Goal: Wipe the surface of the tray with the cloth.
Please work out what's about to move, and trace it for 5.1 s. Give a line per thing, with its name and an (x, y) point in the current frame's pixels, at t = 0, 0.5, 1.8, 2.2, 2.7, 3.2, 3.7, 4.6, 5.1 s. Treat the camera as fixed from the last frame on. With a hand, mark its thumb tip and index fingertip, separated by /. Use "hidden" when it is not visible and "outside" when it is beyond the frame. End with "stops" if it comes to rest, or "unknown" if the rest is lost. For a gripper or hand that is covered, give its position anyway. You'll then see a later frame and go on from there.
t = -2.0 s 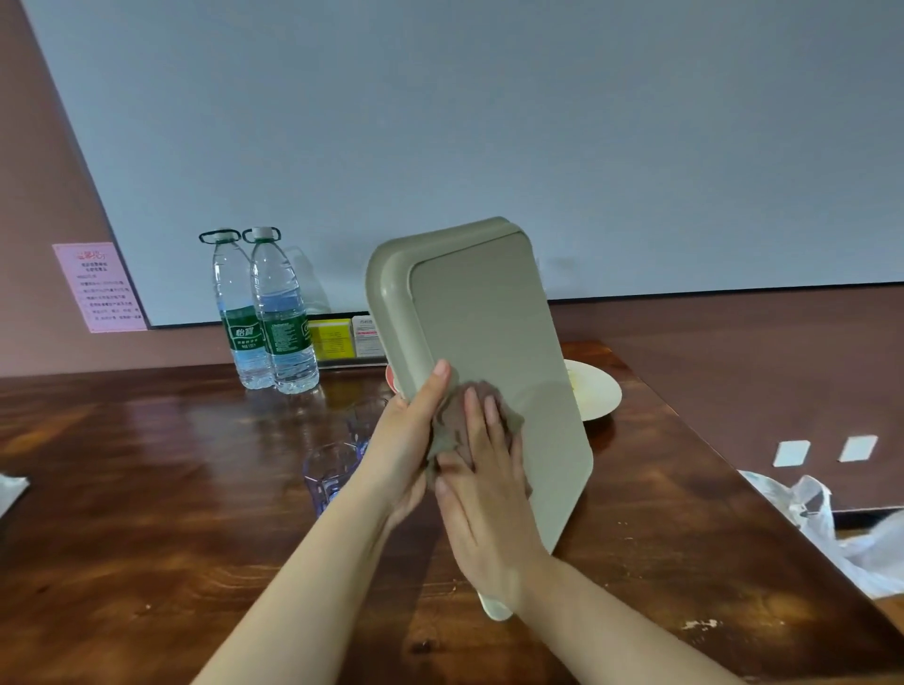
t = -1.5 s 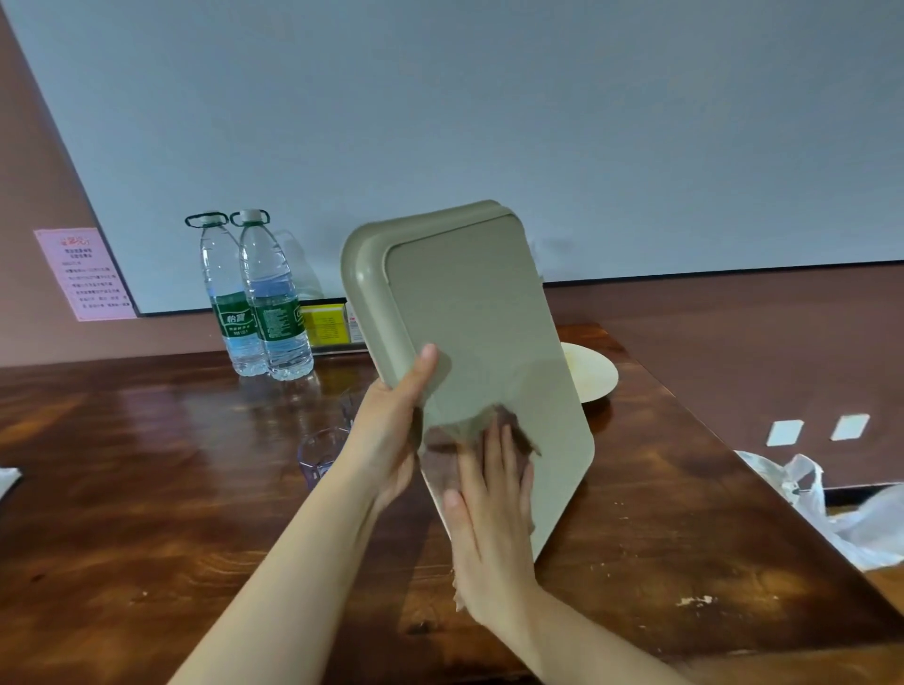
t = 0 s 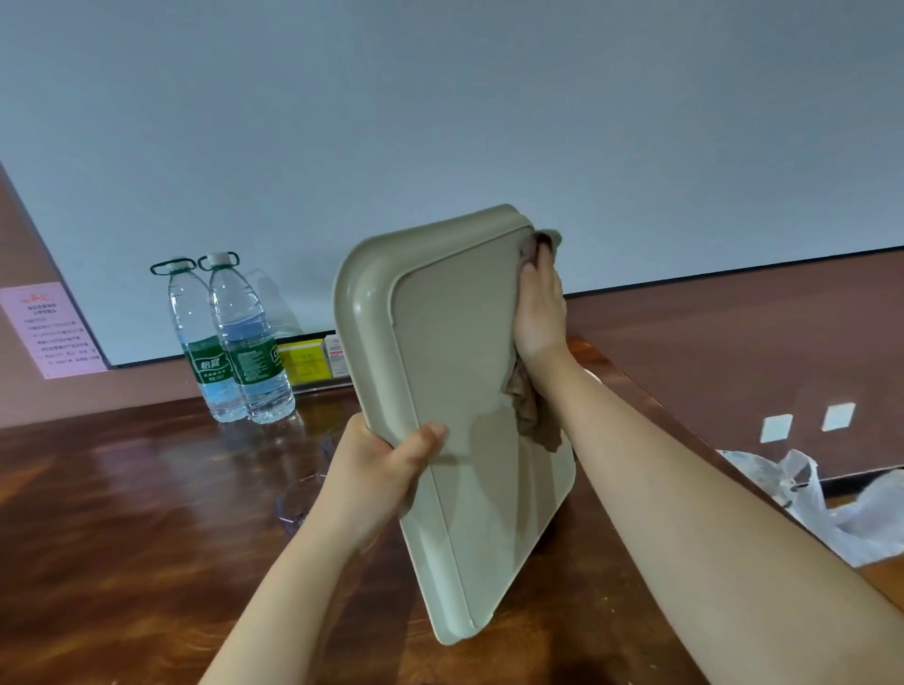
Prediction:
pale green plastic tray: (463, 403) (486, 395) (454, 398) (475, 402) (435, 377) (493, 425) (450, 383) (512, 305) (612, 334)
brown cloth: (531, 360) (539, 522) (501, 483) (500, 474) (531, 477) (566, 374) (609, 440) (553, 459) (660, 489)
left hand: (441, 421)/(451, 427) (464, 431)/(477, 423) (378, 363)/(400, 371) (397, 382)/(415, 384) (350, 375)/(367, 369) (406, 384)/(423, 375) (357, 356)/(371, 356) (508, 306)/(523, 310) (431, 392)/(386, 390)
right hand: (531, 263)/(544, 237) (551, 444)/(530, 447) (459, 555)/(428, 501) (463, 531)/(431, 472) (503, 538)/(472, 477) (539, 309)/(542, 272) (616, 393)/(611, 382) (538, 483)/(540, 431) (678, 423)/(681, 405)

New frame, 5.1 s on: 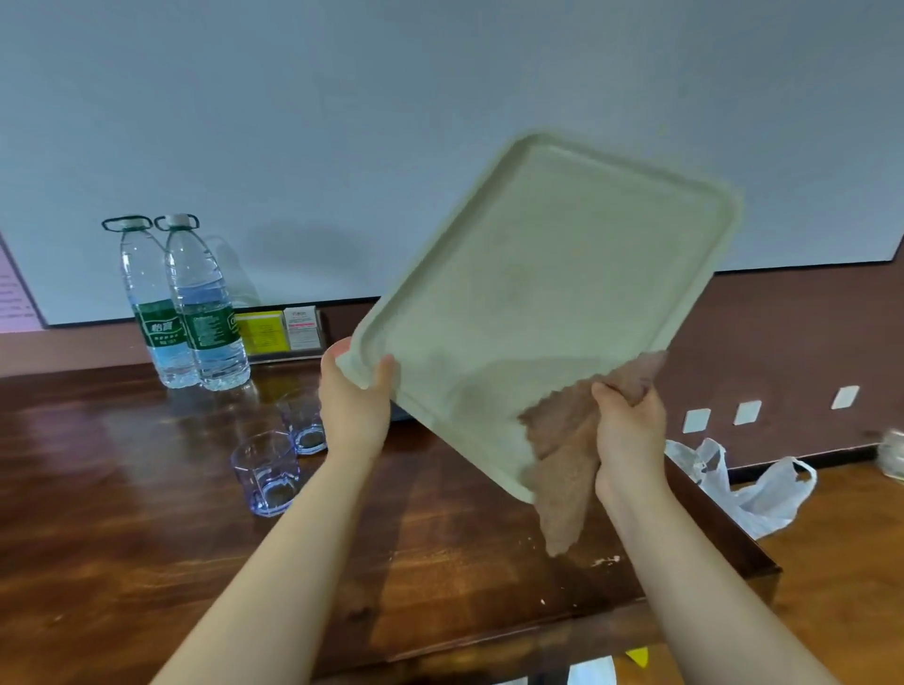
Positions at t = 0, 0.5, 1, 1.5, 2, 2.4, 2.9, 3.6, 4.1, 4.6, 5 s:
pale green plastic tray: (544, 304) (469, 416) (478, 508) (481, 499) stops
brown cloth: (576, 438) (581, 472) (548, 473) (563, 430) (545, 430) (487, 441) (388, 473) (433, 558) (588, 487) (450, 499) (562, 463)
left hand: (387, 350)/(345, 349) (330, 407)/(349, 406) (354, 450)/(372, 468) (349, 488)/(354, 478) (342, 486)/(339, 464) (338, 491)/(351, 467) (330, 466)/(339, 464) (340, 484)/(345, 480) (342, 484)/(345, 473) (336, 485)/(344, 471) (339, 482)/(340, 464)
right hand: (594, 384)/(597, 368) (627, 416)/(636, 416) (549, 391)/(561, 385) (560, 357)/(591, 342) (528, 430)/(550, 416) (455, 449)/(470, 421) (351, 505)/(341, 469) (415, 562)/(404, 577) (546, 496)/(558, 470) (412, 520)/(399, 505) (541, 466)/(541, 440)

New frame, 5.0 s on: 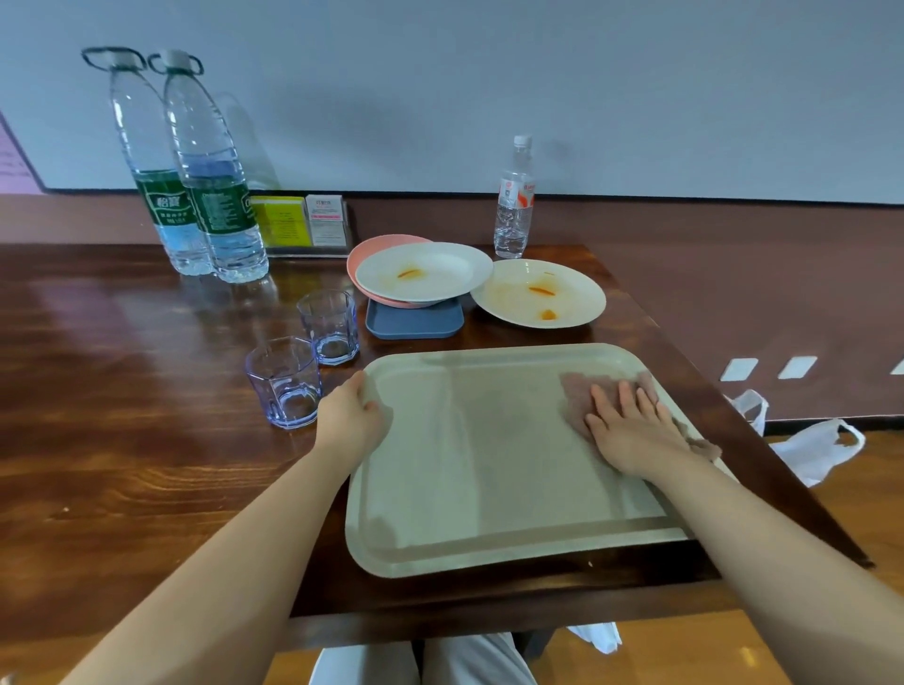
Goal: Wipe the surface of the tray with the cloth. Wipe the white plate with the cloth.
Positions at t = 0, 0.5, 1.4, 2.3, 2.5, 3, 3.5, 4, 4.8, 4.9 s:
brown cloth: (619, 410) (502, 393) (525, 382) (551, 366) (589, 343) (494, 300) (503, 279) (462, 280) (462, 374) (471, 385)
white deep plate: (424, 273) (424, 273) (427, 268) (436, 264) (446, 269) (441, 361) (495, 354) (500, 354) (486, 338) (484, 343)
left hand: (365, 401)/(366, 381) (363, 400)/(353, 367) (454, 288)/(444, 301) (447, 310)/(434, 294) (443, 326)/(445, 301) (420, 439)/(431, 393) (460, 429)/(481, 388) (456, 426)/(476, 381) (450, 413)/(473, 375) (449, 414)/(471, 375)
right hand: (595, 410)/(595, 380) (458, 392)/(470, 360) (542, 318)/(500, 335) (586, 307)/(535, 304) (644, 257)/(579, 271) (512, 251)/(499, 249) (455, 308)/(466, 259) (440, 316)/(440, 265) (446, 378)/(406, 357) (481, 381)/(442, 374)

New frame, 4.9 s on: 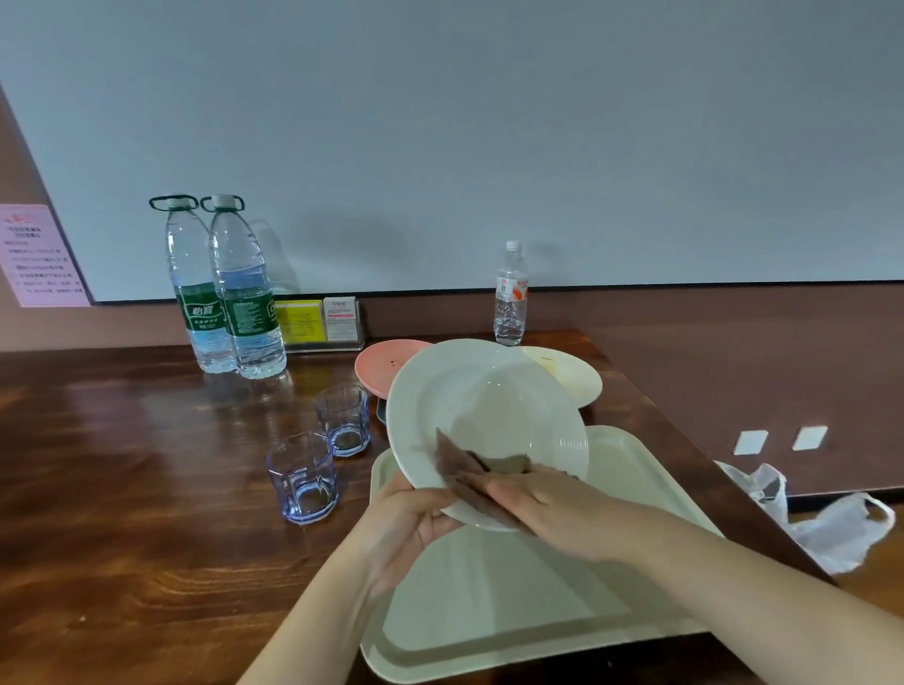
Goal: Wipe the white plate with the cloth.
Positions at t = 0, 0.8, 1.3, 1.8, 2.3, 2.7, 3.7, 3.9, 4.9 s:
brown cloth: (477, 475) (522, 455) (601, 413) (602, 442) (510, 353) (472, 368) (488, 400) (524, 398) (573, 428)
white deep plate: (487, 432) (482, 427) (541, 406) (513, 449) (514, 453) (505, 460) (498, 446) (484, 428) (507, 470)
left hand: (458, 504)/(476, 466) (445, 487)/(456, 445) (403, 355)/(433, 392) (410, 400)/(456, 400) (431, 388)/(468, 399) (428, 393)/(469, 403) (423, 379)/(467, 395) (401, 378)/(441, 385) (405, 405)/(453, 413)
right hand: (487, 470)/(450, 465) (526, 496)/(514, 481) (564, 325)/(569, 348) (578, 372)/(566, 380) (497, 351)/(482, 331) (476, 361)/(451, 339) (476, 338)/(468, 309) (525, 332)/(514, 323) (545, 372)/(529, 397)

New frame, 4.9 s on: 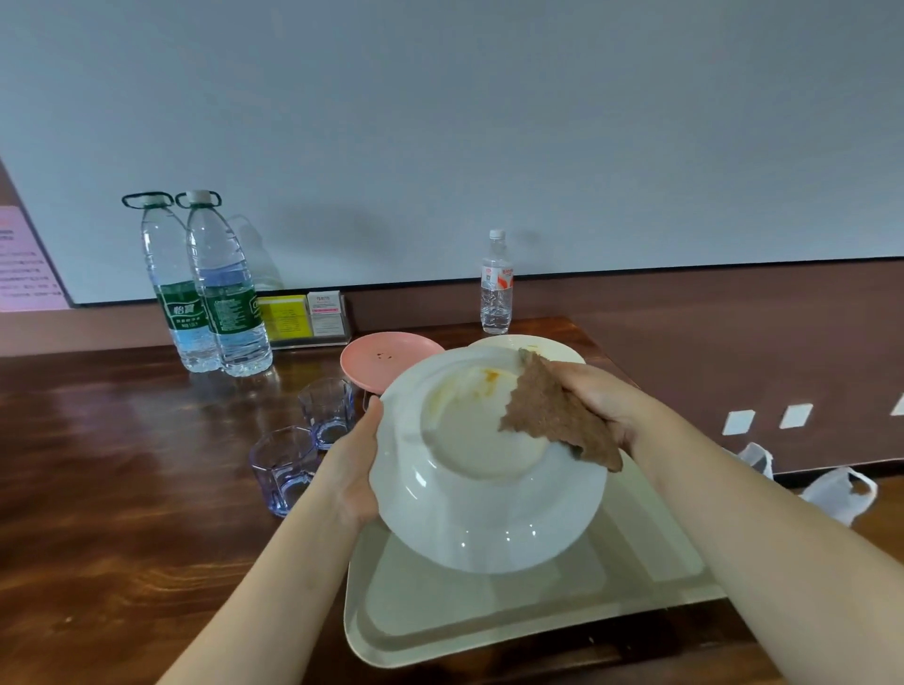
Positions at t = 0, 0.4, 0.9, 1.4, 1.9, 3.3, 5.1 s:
brown cloth: (554, 412) (531, 409) (557, 413) (565, 423) (513, 411) (488, 435) (532, 392)
white deep plate: (489, 456) (457, 406) (478, 420) (497, 467) (466, 384) (476, 392) (521, 442)
left hand: (385, 396)/(433, 402) (356, 383)/(400, 378) (347, 372)/(417, 389) (407, 383)/(414, 391) (368, 380)/(390, 384) (395, 398)/(422, 391) (392, 379)/(449, 372)
right hand: (524, 358)/(510, 384) (540, 354)/(515, 367) (552, 367)/(517, 388) (540, 372)/(521, 402) (550, 373)/(538, 368) (536, 419)/(568, 410) (423, 416)/(397, 386)

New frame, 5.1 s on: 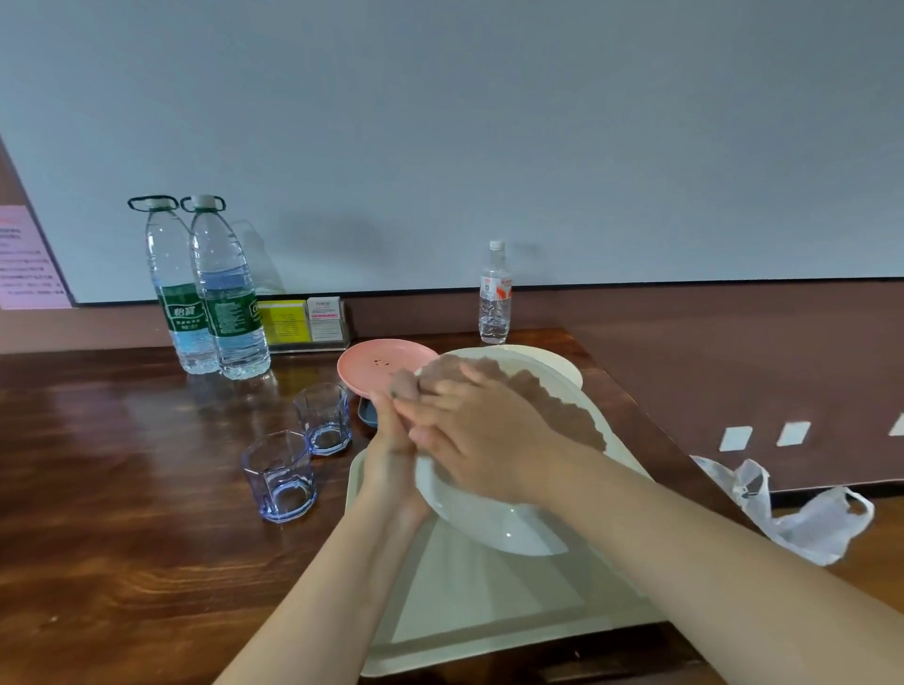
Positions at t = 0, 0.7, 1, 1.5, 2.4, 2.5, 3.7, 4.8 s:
brown cloth: (523, 403) (551, 510) (513, 415) (517, 451) (487, 478) (494, 488) (511, 499) (539, 463)
white deep plate: (511, 452) (467, 426) (493, 453) (480, 466) (460, 453) (460, 459) (465, 459) (484, 450)
left hand: (385, 386)/(442, 380) (368, 403)/(399, 400) (398, 409)/(439, 411) (391, 421)/(433, 424) (357, 412)/(404, 416) (357, 420)/(402, 420) (389, 403)/(430, 429) (389, 422)/(435, 431)
right hand: (414, 423)/(390, 393) (540, 398)/(550, 357) (489, 366)/(484, 341) (479, 408)/(478, 352) (467, 464)/(463, 401) (484, 444)/(505, 373) (493, 386)/(488, 356) (460, 458)/(441, 450)

